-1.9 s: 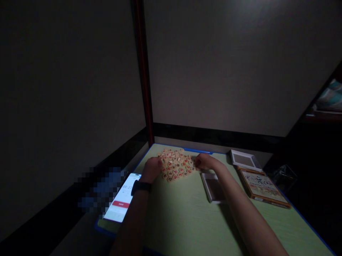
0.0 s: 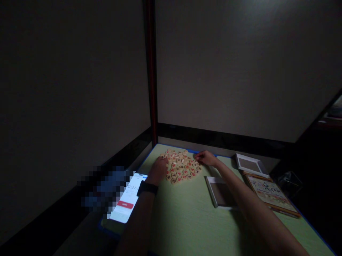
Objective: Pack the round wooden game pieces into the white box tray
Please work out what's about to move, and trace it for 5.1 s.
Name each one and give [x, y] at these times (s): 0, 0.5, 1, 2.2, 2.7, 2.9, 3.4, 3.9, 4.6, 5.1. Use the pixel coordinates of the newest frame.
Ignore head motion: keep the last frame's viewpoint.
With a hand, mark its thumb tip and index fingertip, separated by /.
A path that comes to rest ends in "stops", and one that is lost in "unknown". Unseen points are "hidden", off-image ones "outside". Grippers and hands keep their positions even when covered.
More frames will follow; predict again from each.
right hand: [198, 159]/[195, 161] [187, 162]/[179, 161] [184, 162]/[178, 161] [185, 164]/[179, 164] [177, 162]/[175, 163] [179, 163]/[177, 165] [174, 162]/[172, 160] [171, 163]/[170, 163] [169, 166]/[168, 163] [169, 166]/[168, 162]

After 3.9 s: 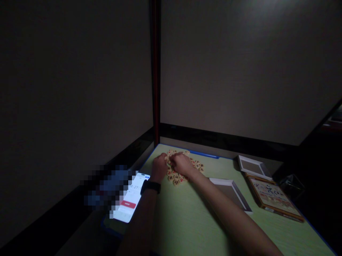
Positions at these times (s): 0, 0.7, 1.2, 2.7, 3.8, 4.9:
left hand: [164, 161]/[168, 158] [158, 163]/[162, 163] [157, 164]/[161, 164] [162, 173]/[162, 168] [177, 160]/[182, 160] [187, 157]/[189, 155]
right hand: [173, 164]/[172, 163] [171, 166]/[170, 164] [171, 166]/[170, 162] [174, 163]/[171, 164] [193, 160]/[187, 160] [208, 167]/[207, 166]

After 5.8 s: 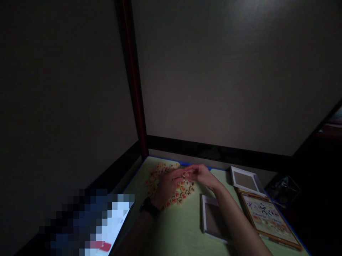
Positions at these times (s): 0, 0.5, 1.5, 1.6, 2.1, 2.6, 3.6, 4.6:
left hand: [180, 177]/[185, 172] [169, 180]/[173, 183] [169, 185]/[170, 185] [169, 185]/[170, 186] [170, 185]/[170, 185] [169, 184]/[173, 181] [167, 183]/[169, 184] [165, 175]/[166, 181]
right hand: [184, 176]/[183, 174] [202, 182]/[201, 182] [202, 182]/[197, 181] [203, 182]/[197, 181] [203, 180]/[194, 177] [193, 180]/[186, 181] unknown

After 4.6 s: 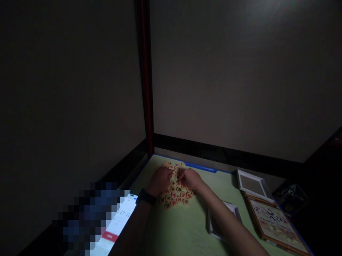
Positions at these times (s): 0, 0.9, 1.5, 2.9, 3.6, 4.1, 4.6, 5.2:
left hand: [170, 174]/[171, 180] [181, 184]/[184, 178] [177, 184]/[181, 183] [178, 182]/[182, 181] [165, 174]/[165, 175] [164, 173]/[165, 175] [158, 169]/[160, 171] [160, 170]/[162, 173]
right hand: [183, 182]/[178, 183] [189, 175]/[183, 175] [182, 176]/[178, 175] [186, 172]/[181, 174] [181, 173]/[176, 174] [184, 174]/[180, 178] [175, 174]/[171, 175] [186, 173]/[180, 174]

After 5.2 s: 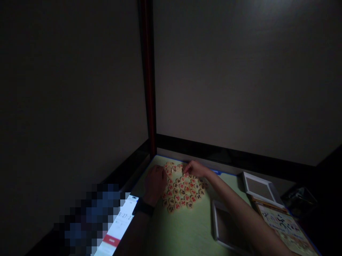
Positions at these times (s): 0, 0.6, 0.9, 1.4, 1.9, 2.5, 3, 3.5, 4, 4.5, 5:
left hand: [163, 171]/[165, 174] [162, 171]/[164, 174] [159, 169]/[161, 172] [155, 177]/[158, 177] [158, 177]/[161, 177] [164, 177]/[167, 176] [164, 178]/[167, 176] [164, 179]/[167, 174] [165, 177]/[168, 174] [163, 172]/[165, 168] [160, 167]/[160, 162]
right hand: [189, 174]/[183, 175] [191, 175]/[186, 179] [190, 174]/[184, 177] [174, 173]/[167, 172] [170, 176]/[163, 173] [172, 175]/[167, 172] [173, 174]/[168, 172] [180, 177]/[176, 176] [179, 176]/[175, 176] [182, 176]/[179, 179] [181, 175]/[177, 180]

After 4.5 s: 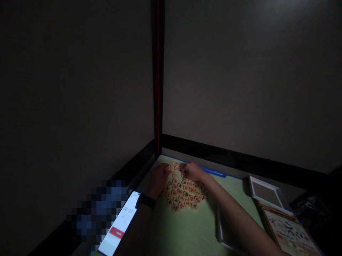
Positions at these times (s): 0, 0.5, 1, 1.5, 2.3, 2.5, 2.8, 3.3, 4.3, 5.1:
left hand: [168, 171]/[169, 167] [165, 166]/[165, 162] [168, 166]/[167, 162] [169, 166]/[167, 163] [173, 168]/[171, 167] [171, 166]/[168, 167] [170, 168]/[169, 168] [172, 173]/[172, 172] [166, 177]/[166, 180] [165, 178]/[167, 179]
right hand: [186, 176]/[183, 179] [185, 175]/[181, 180] [177, 177]/[173, 179] [182, 177]/[176, 179] [173, 172]/[170, 167] [177, 170]/[175, 169] [180, 172]/[177, 173] [180, 175]/[175, 177] [173, 173]/[170, 175] [175, 175]/[169, 176]

